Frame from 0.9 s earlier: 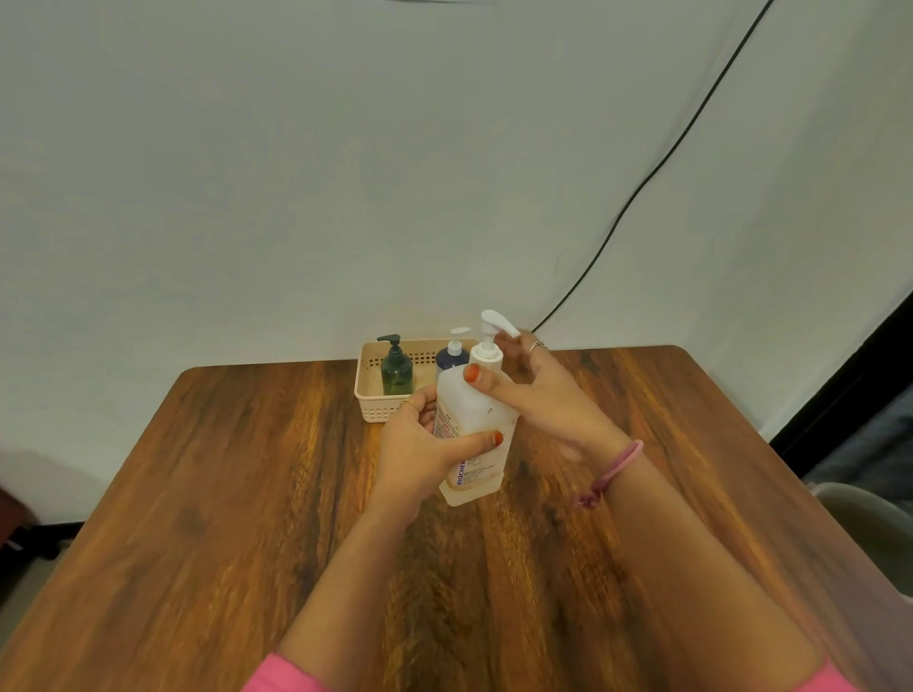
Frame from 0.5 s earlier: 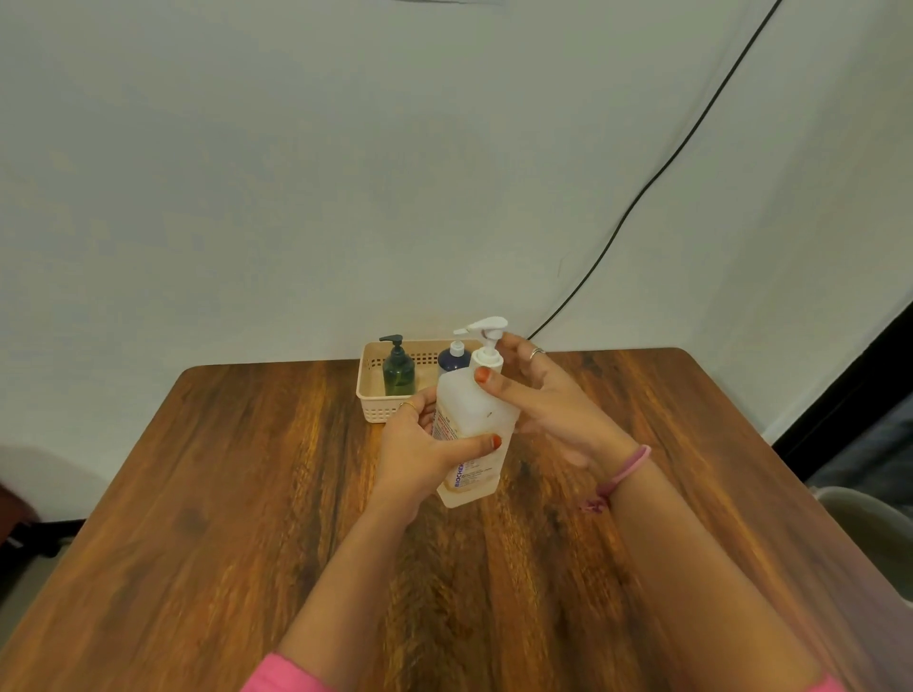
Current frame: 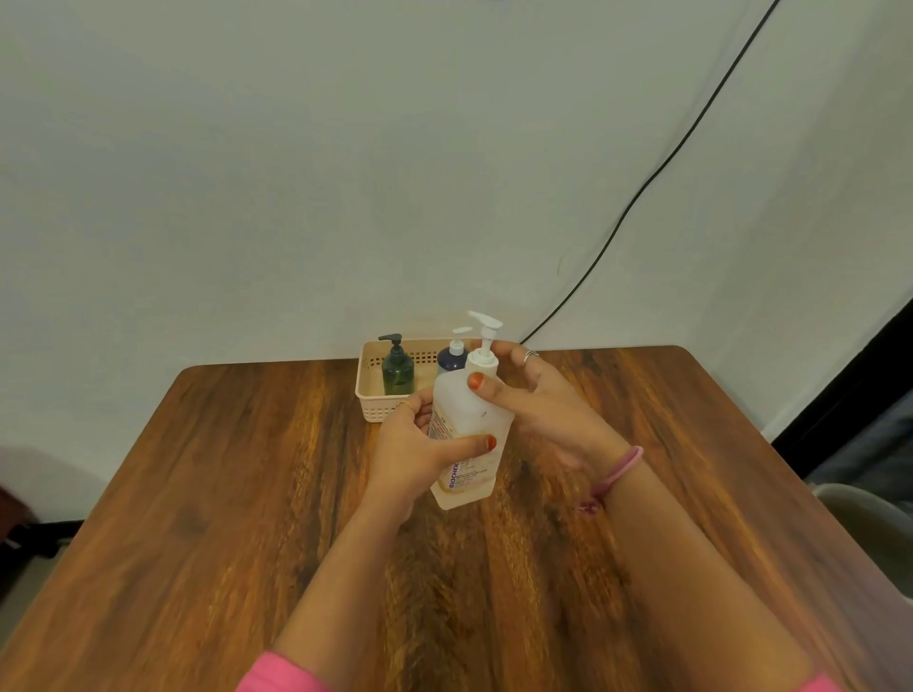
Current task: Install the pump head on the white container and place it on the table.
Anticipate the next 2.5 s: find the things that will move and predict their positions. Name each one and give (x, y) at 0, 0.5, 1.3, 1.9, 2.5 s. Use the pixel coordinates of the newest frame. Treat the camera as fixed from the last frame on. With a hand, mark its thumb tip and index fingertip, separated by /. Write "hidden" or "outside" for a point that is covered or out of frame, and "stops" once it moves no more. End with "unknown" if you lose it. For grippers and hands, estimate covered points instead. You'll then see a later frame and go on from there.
white translucent plastic bottle: (471, 435) (467, 421) (489, 398) (543, 368) (544, 361)
white pump head: (486, 338) (489, 330) (499, 325) (549, 314) (549, 325)
left hand: (490, 442)/(449, 392) (495, 424)/(442, 380) (505, 417)/(465, 379) (523, 375)/(520, 357) (527, 386)/(526, 359)
right hand: (472, 377)/(471, 351) (460, 362)/(469, 342) (489, 402)/(508, 339) (548, 373)/(559, 343) (551, 371)/(552, 342)

